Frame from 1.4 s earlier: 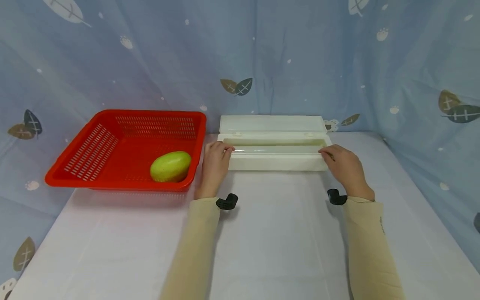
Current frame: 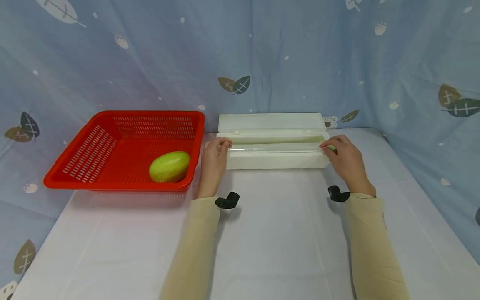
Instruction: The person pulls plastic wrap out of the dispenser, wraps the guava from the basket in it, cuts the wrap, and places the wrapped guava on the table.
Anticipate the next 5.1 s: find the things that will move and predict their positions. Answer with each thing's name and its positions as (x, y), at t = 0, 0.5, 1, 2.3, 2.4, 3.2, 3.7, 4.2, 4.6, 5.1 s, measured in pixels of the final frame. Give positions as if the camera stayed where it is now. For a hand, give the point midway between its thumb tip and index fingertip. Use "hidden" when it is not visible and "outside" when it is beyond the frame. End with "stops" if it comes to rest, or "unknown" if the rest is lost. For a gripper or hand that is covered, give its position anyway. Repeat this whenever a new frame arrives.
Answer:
clear plastic wrap: (275, 148) (276, 146) (276, 150) (274, 160) (274, 160) (274, 160) (274, 159) (274, 158) stops
left hand: (227, 142) (226, 138) (226, 153) (225, 174) (223, 173) (230, 171) (228, 171) (231, 167) (229, 165) (227, 157)
right hand: (323, 148) (329, 145) (329, 146) (318, 164) (319, 165) (316, 164) (321, 168) (321, 166) (323, 162) (327, 155)

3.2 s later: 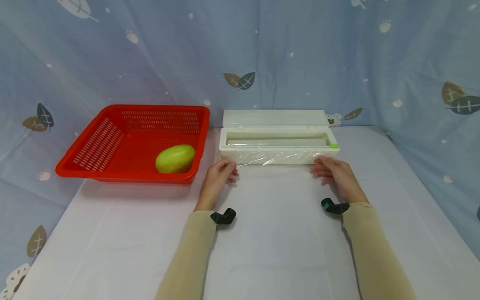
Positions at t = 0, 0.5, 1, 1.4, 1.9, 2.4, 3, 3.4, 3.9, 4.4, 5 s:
clear plastic wrap: (277, 155) (277, 154) (277, 153) (277, 153) (278, 150) (278, 147) (280, 146) (282, 145) (283, 145) (284, 144) (285, 142)
left hand: (234, 165) (232, 165) (235, 161) (233, 158) (231, 150) (230, 148) (230, 147) (227, 148) (226, 144) (226, 143) (224, 140)
right hand: (318, 160) (323, 164) (323, 161) (326, 157) (329, 150) (332, 146) (339, 146) (342, 144) (346, 142) (348, 139) (353, 137)

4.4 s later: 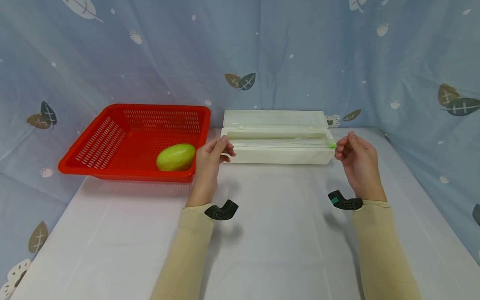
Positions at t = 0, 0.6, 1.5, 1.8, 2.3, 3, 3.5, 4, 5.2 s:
clear plastic wrap: (283, 142) (284, 140) (286, 138) (285, 138) (287, 136) (288, 136) (288, 135) (290, 136) (294, 140)
left hand: (227, 141) (225, 139) (223, 135) (221, 135) (219, 135) (214, 134) (211, 134) (209, 135) (199, 145)
right hand: (346, 139) (350, 136) (359, 135) (361, 135) (367, 131) (376, 133) (384, 133) (391, 134) (421, 144)

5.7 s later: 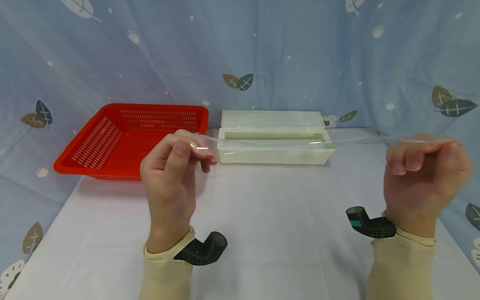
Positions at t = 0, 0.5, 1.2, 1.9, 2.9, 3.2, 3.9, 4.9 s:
clear plastic wrap: (293, 143) (294, 147) (291, 155) (281, 183) (278, 211) (273, 215) stops
left hand: (190, 151) (190, 155) (194, 164) (216, 213) (213, 273) (208, 287) (209, 293) (209, 278)
right hand: (432, 149) (438, 153) (430, 157) (375, 212) (354, 275) (345, 288) (343, 296) (342, 288)

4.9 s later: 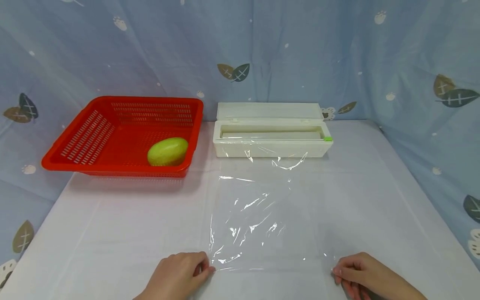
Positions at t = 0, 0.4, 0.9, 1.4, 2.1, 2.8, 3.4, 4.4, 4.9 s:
left hand: (206, 275) (205, 273) (200, 254) (208, 213) (181, 144) (167, 138) (165, 137) (172, 147) (175, 149)
right hand: (340, 283) (339, 281) (339, 281) (339, 280) (338, 280) (338, 279) (337, 278) (337, 274) (337, 270)

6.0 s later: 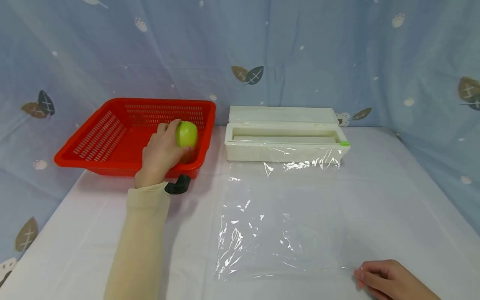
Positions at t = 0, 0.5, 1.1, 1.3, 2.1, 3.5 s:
green guava: (185, 136) (183, 123) (196, 116) (212, 116) (283, 158) (291, 183)
left hand: (182, 134) (180, 118) (194, 110) (212, 113) (283, 160) (291, 186)

